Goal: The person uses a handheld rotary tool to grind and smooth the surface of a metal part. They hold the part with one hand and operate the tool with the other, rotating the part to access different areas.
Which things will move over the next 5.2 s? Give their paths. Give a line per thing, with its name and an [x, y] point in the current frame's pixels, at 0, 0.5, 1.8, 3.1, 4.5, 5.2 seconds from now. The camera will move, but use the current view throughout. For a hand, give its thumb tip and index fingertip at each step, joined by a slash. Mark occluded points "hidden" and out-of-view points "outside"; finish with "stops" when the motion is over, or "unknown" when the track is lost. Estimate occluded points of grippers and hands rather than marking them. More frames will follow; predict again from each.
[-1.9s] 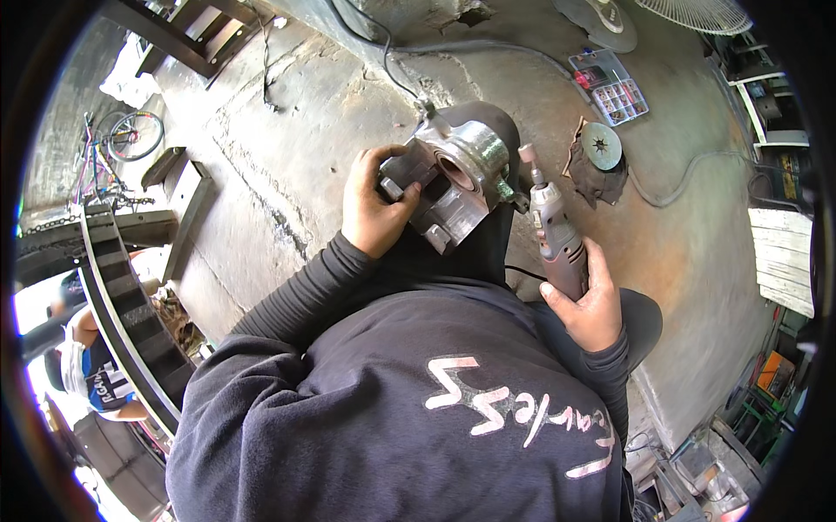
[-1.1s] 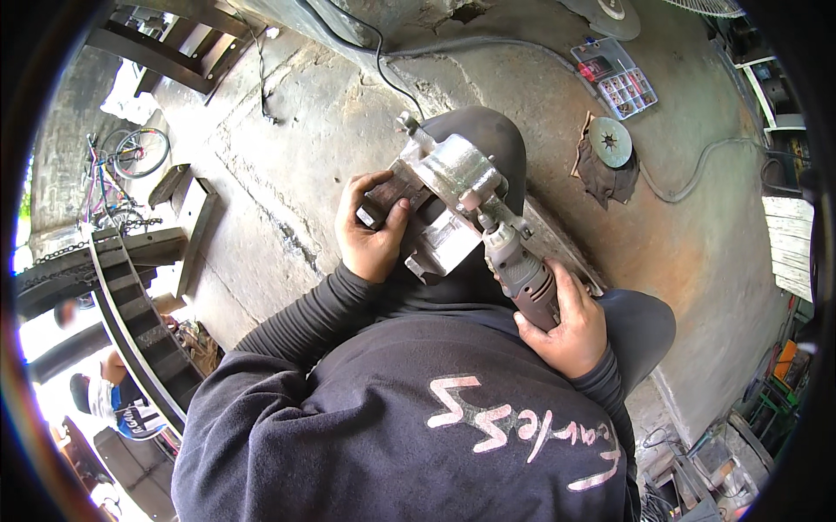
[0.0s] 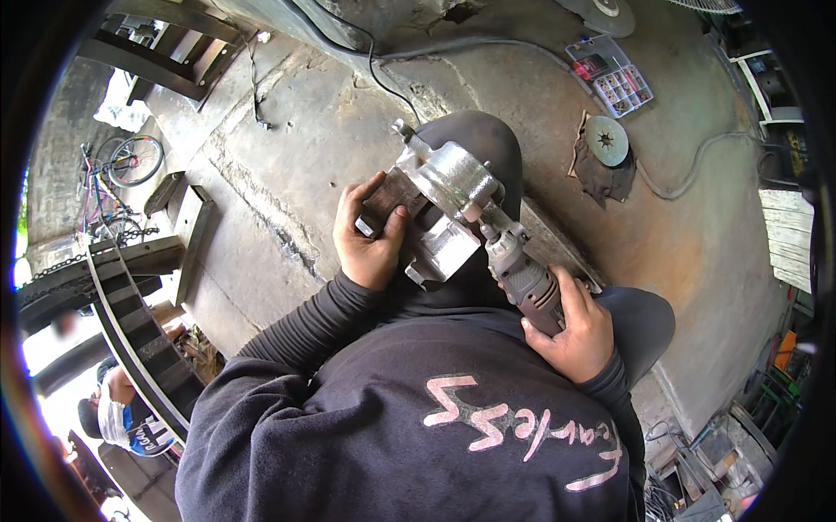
gray handheld rotary tool: [526, 281] [533, 280] [564, 285] [569, 266] [566, 276] [556, 233]
left hand: [398, 211]/[380, 176] [400, 212]/[380, 176] [406, 225]/[377, 195] [407, 219]/[378, 191] [427, 163]/[437, 127] [421, 165]/[437, 124]
right hand: [528, 320]/[552, 260] [538, 324]/[563, 261] [587, 346]/[601, 252] [607, 332]/[607, 232] [566, 326]/[592, 256] [592, 284]/[588, 201]

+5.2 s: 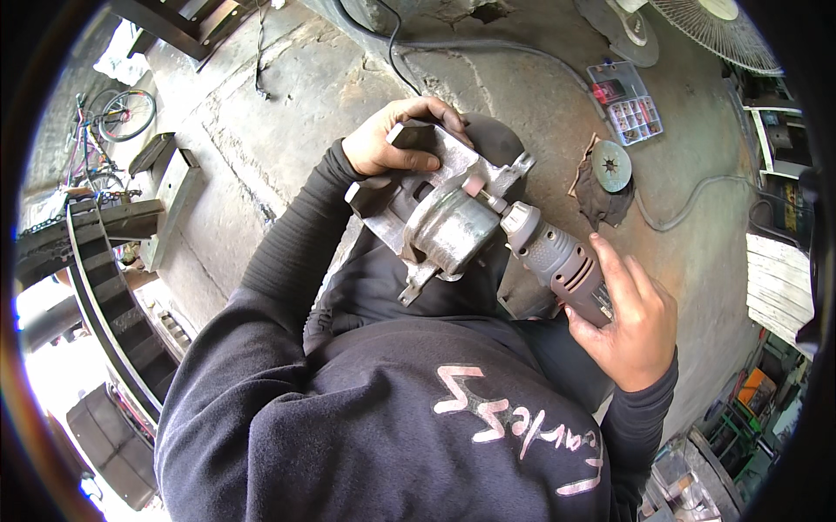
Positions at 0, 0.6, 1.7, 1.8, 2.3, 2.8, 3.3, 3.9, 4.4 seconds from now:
gray handheld rotary tool: [559, 261] [566, 269] [573, 293] [563, 290] [577, 275] [572, 276] stops
right hand: [585, 314]/[597, 237] [606, 328]/[610, 240] [582, 336]/[608, 269] [576, 334]/[595, 269] [580, 328]/[604, 258] [582, 321]/[602, 254] [583, 324]/[604, 254] [588, 324]/[606, 252] [590, 325]/[607, 252]

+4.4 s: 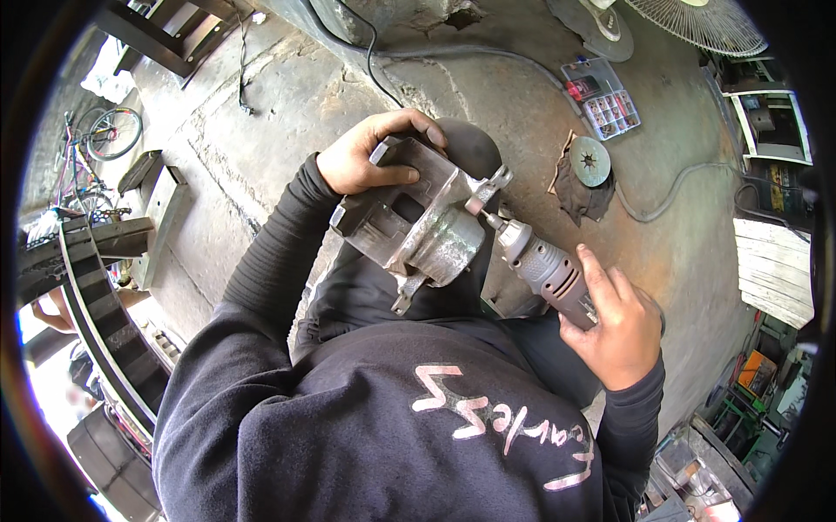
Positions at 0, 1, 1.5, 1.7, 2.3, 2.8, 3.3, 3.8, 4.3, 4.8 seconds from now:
gray handheld rotary tool: [549, 271] [543, 275] [538, 285] [539, 285] [546, 276] [535, 272] [534, 273] [528, 274] [544, 260] [533, 278]
right hand: [575, 316]/[584, 242] [569, 327]/[577, 252] [566, 330]/[578, 265] [579, 319]/[580, 269] [562, 327]/[585, 253] [558, 322]/[572, 251] [552, 325]/[570, 251] [545, 327]/[564, 252] [562, 316]/[575, 241] [557, 323]/[569, 248]

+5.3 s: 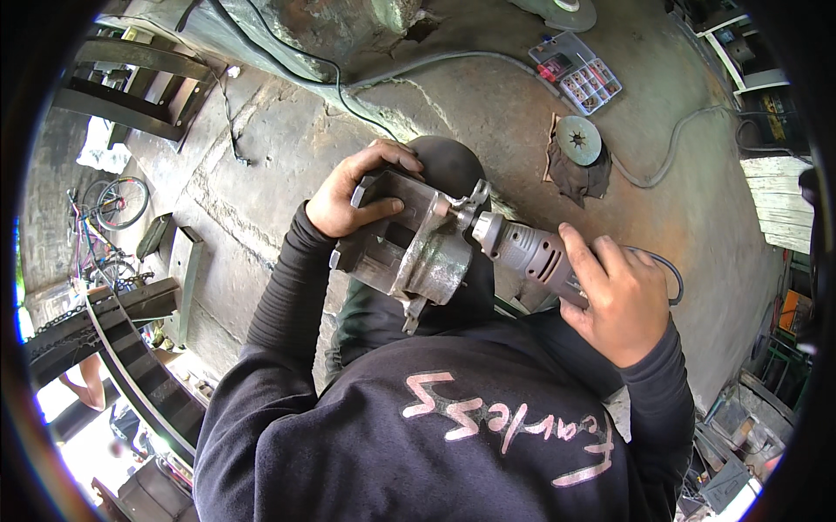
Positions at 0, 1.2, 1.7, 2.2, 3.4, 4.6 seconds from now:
silver metal brake caliper: hidden [407, 241] [404, 242] [405, 243] [431, 241] [412, 246]
gray handheld rotary tool: [538, 256] [525, 285] [527, 281] [530, 275] [557, 264] [535, 265]
right hand: [575, 310]/[563, 232] [565, 326]/[554, 249] [562, 325]/[558, 248] [563, 324]/[564, 247] [586, 301]/[577, 230] [572, 315]/[566, 232]

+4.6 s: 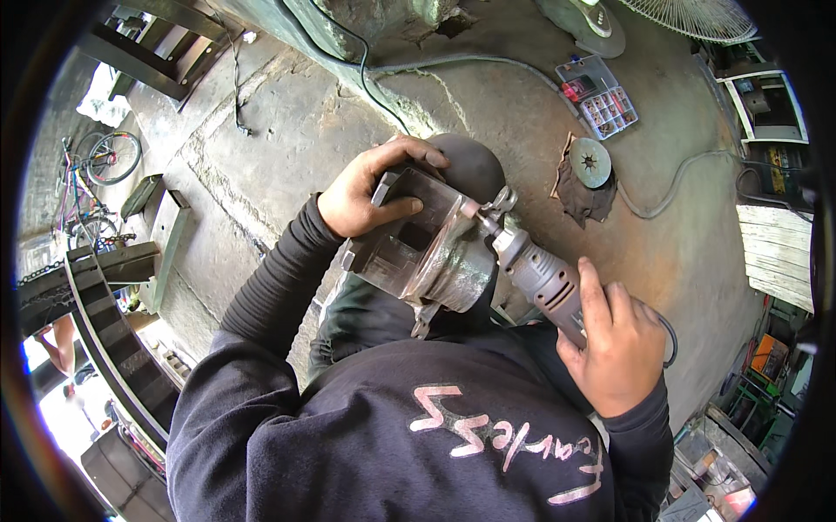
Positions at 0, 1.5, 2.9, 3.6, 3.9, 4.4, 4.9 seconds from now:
silver metal brake caliper: [425, 244] [423, 245] [422, 244] [425, 243] [421, 222] [434, 244] [439, 214]
gray handheld rotary tool: [546, 281] [540, 285] [550, 272] [626, 286] [625, 298] [600, 312] [532, 284]
left hand: [418, 209]/[438, 167] [416, 210]/[440, 160] [416, 209]/[438, 158] [413, 199]/[391, 173] [423, 171]/[424, 145] [490, 234]/[504, 223] [473, 176]/[476, 138]
right hand: [573, 333]/[583, 254] [570, 346]/[579, 265] [580, 329]/[586, 251] [604, 321]/[617, 274] [616, 331]/[609, 286] [581, 362]/[594, 297] [541, 308]/[551, 266]

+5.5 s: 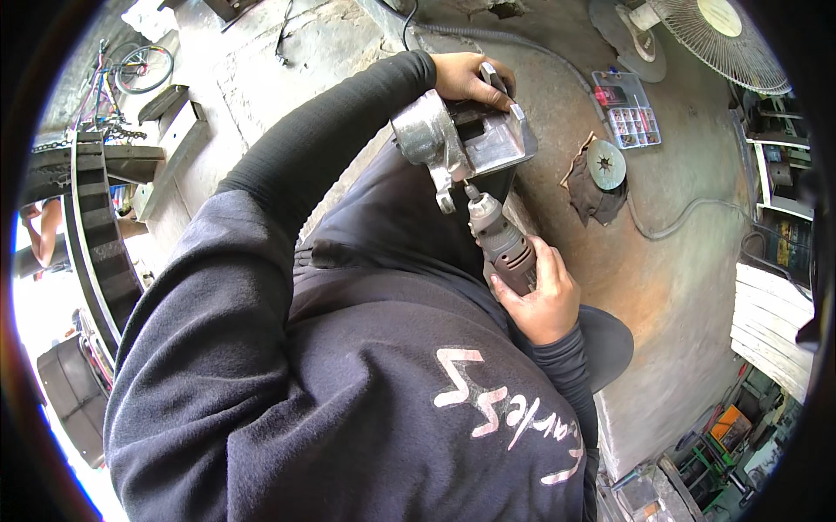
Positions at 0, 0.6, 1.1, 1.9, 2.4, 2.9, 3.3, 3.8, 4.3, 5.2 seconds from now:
gray handheld rotary tool: [503, 243] [501, 243] [494, 237] [495, 242] [493, 237] [492, 239] [501, 238] [525, 239] [559, 214] [538, 256]
right hand: [497, 276]/[531, 234] [491, 279]/[530, 240] [482, 271]/[522, 236] [482, 274]/[519, 240] [482, 271]/[518, 236] [483, 271]/[519, 234] [496, 271]/[530, 231] [526, 271]/[551, 225] [593, 250]/[587, 190] [550, 304]/[576, 244]

